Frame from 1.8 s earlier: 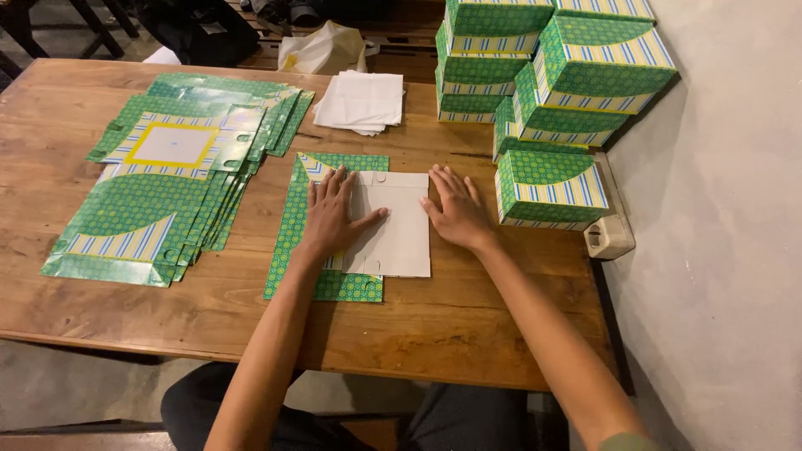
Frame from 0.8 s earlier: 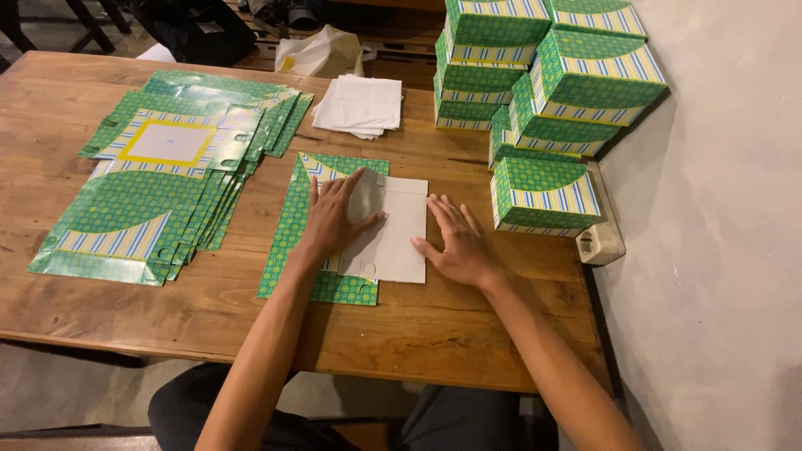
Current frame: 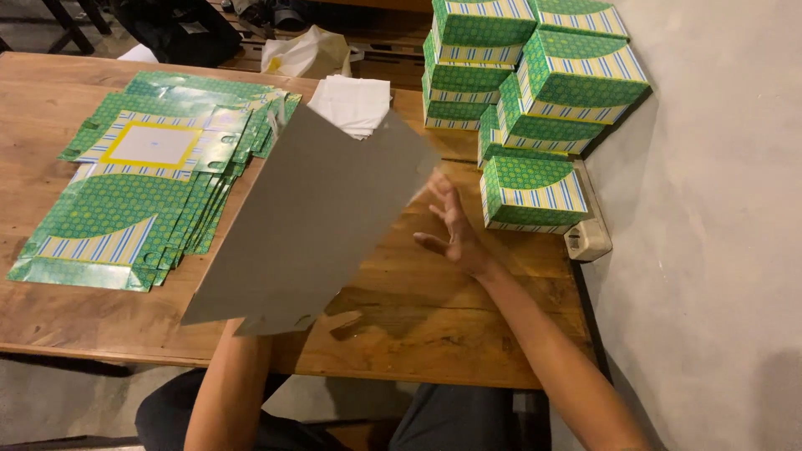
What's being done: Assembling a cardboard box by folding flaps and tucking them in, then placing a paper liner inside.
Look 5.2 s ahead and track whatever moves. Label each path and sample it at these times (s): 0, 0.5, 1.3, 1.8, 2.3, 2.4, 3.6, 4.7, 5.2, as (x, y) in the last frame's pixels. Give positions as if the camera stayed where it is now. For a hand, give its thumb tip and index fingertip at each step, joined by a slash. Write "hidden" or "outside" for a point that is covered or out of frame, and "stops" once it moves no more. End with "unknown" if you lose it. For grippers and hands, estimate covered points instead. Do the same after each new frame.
green patterned cardboard box blank with white inside: (313, 219) (344, 220) (345, 216) (364, 259) (361, 259) (363, 259) (358, 234) (354, 230) (345, 224)
left hand: (307, 175)/(305, 141) (321, 178)/(322, 148) (266, 155)/(279, 124) (278, 201)/(269, 190) (294, 198)/(272, 169) (294, 199)/(270, 169) (362, 219)/(340, 186) (376, 210)/(364, 179) (387, 236)/(392, 231)
right hand: (410, 238)/(439, 170) (409, 233)/(426, 178) (442, 199)/(449, 191) (448, 196)/(454, 179) (448, 209)/(461, 171) (450, 210)/(464, 169) (452, 219)/(443, 204) (433, 247)/(435, 233) (428, 237)/(428, 189)

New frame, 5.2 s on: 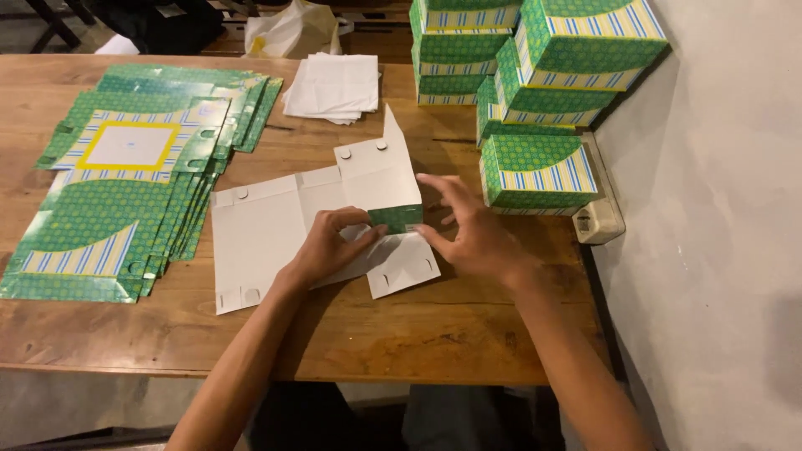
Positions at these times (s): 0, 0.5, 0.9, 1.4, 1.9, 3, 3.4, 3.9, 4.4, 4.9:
green patterned cardboard box blank with white inside: (332, 225) (316, 227) (315, 226) (315, 232) (315, 231) (314, 235) (315, 236) (312, 240) stops
left hand: (379, 234)/(385, 228) (371, 220)/(376, 192) (378, 218)/(388, 215) (380, 219)/(392, 205) (379, 226)/(393, 210) (379, 227)/(395, 210) (382, 230)/(398, 211) (384, 229)/(400, 210) (386, 236)/(405, 221) (396, 243)/(411, 223)
right hand: (422, 235)/(418, 183) (425, 264)/(415, 248) (418, 230)/(411, 225) (414, 227)/(407, 228) (416, 226)/(414, 231) (414, 223)/(413, 230) (414, 224)/(414, 227) (411, 225)/(410, 221) (414, 218)/(420, 201) (414, 222)/(417, 193)

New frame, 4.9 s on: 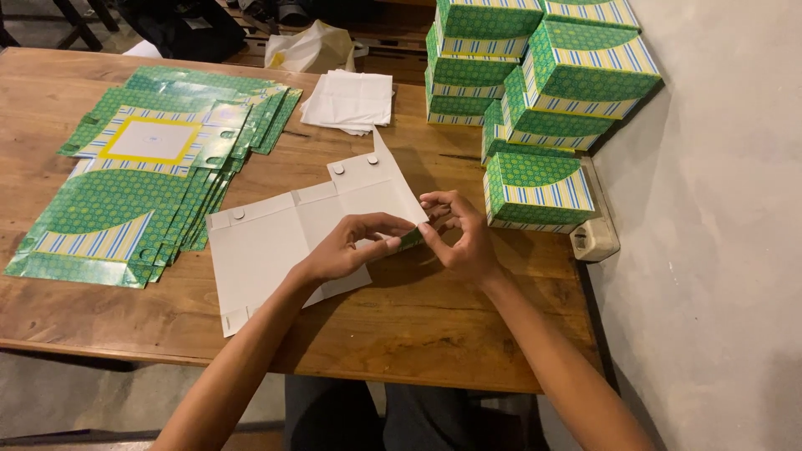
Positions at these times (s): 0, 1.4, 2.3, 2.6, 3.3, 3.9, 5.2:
green patterned cardboard box blank with white inside: (317, 237) (359, 220) (384, 224) (385, 204) (388, 202) (385, 199) (390, 192)
left hand: (403, 240)/(417, 224) (364, 240)/(378, 242) (313, 173)/(313, 178) (302, 171)/(286, 179) (342, 204)/(342, 184) (350, 204)/(351, 209) (369, 238)/(373, 233)
right hand: (419, 224)/(424, 198) (432, 220)/(423, 203) (400, 271)/(395, 257) (397, 250)/(402, 238) (394, 244)/(401, 241) (382, 289)/(385, 247) (387, 253)/(391, 256)

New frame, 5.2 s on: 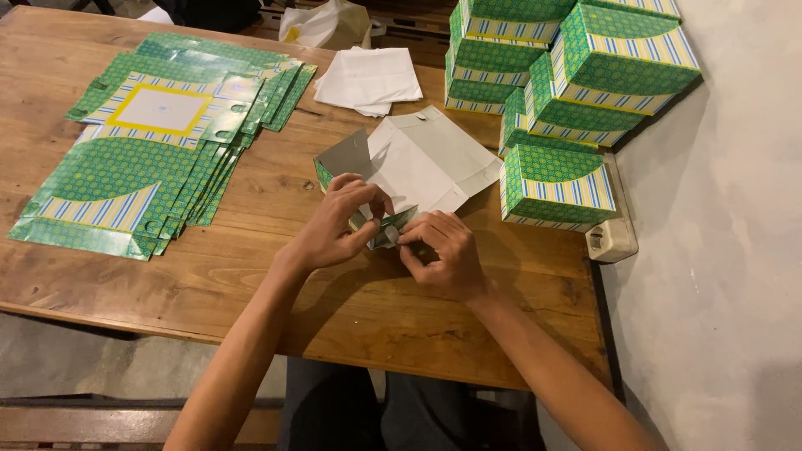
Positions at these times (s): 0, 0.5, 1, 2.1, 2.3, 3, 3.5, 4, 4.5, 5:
left hand: (379, 224)/(383, 219) (383, 229)/(390, 223) (383, 231)/(396, 222) (385, 233)/(397, 221) (387, 235)/(399, 223) (386, 229)/(396, 212) (390, 228)/(392, 213) (393, 232)/(395, 219) (404, 254)/(399, 220) (393, 250)/(398, 224)
right hand: (396, 241)/(401, 245) (401, 238)/(400, 241) (403, 237)/(398, 237) (405, 237)/(401, 238) (404, 236)/(403, 237) (399, 239)/(402, 240) (399, 238)/(401, 238) (400, 237)/(400, 242) (406, 233)/(406, 233) (400, 239)/(409, 222)

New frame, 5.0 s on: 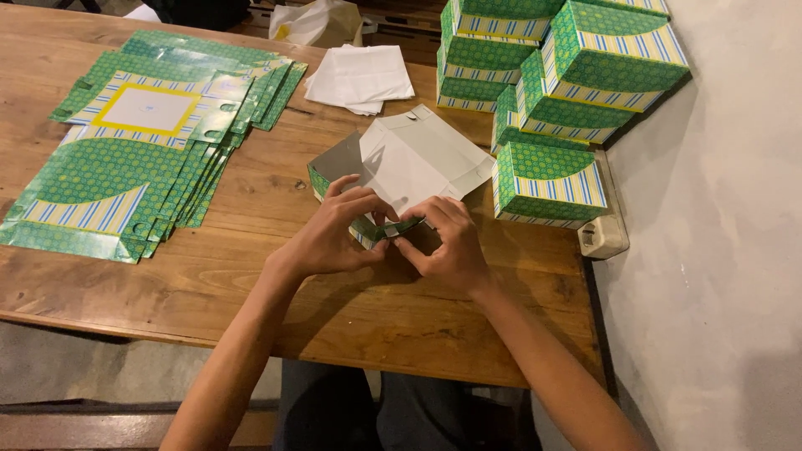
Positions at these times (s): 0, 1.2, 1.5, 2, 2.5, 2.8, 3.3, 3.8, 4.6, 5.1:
green patterned cardboard box blank with white inside: (396, 174) (395, 170) (391, 169) (382, 171) (381, 174) (374, 174) (375, 176) (372, 177) (386, 183) (388, 185)
assembled green box with striped lid: (549, 184) (549, 184) (549, 184) (548, 188) (546, 192) (543, 193) (544, 194) (541, 200) stops
left hand: (386, 250)/(391, 224) (375, 233)/(377, 218) (368, 232)/(367, 211) (374, 211)/(377, 204) (371, 220)/(372, 211) (357, 215)/(353, 202) (361, 226)/(358, 214) (354, 234)/(352, 222) (365, 253)/(368, 245) (370, 253)/(374, 242)
right hand: (393, 239)/(402, 221) (416, 222)/(413, 190) (424, 228)/(411, 195) (414, 231)/(410, 209) (409, 247)/(400, 207) (428, 213)/(432, 192) (424, 212)/(417, 196) (430, 216)/(404, 198) (412, 211)/(417, 200) (419, 205)/(424, 203)

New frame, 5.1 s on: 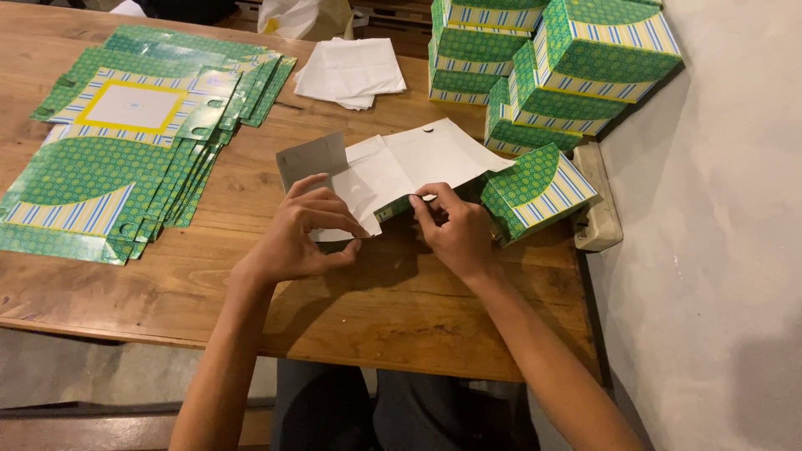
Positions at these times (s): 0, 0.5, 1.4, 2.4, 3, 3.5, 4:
left hand: (362, 250)/(366, 239) (373, 244)/(374, 234) (377, 233)/(377, 231) (377, 227)/(380, 229) (378, 226)/(375, 227) (376, 228)/(374, 222) (372, 233)/(377, 217)
right hand: (412, 201)/(416, 199) (388, 219)/(383, 217) (391, 215)/(388, 214) (402, 215)/(396, 214) (394, 223)/(387, 222) (389, 232)/(383, 222) (375, 238)/(381, 222)

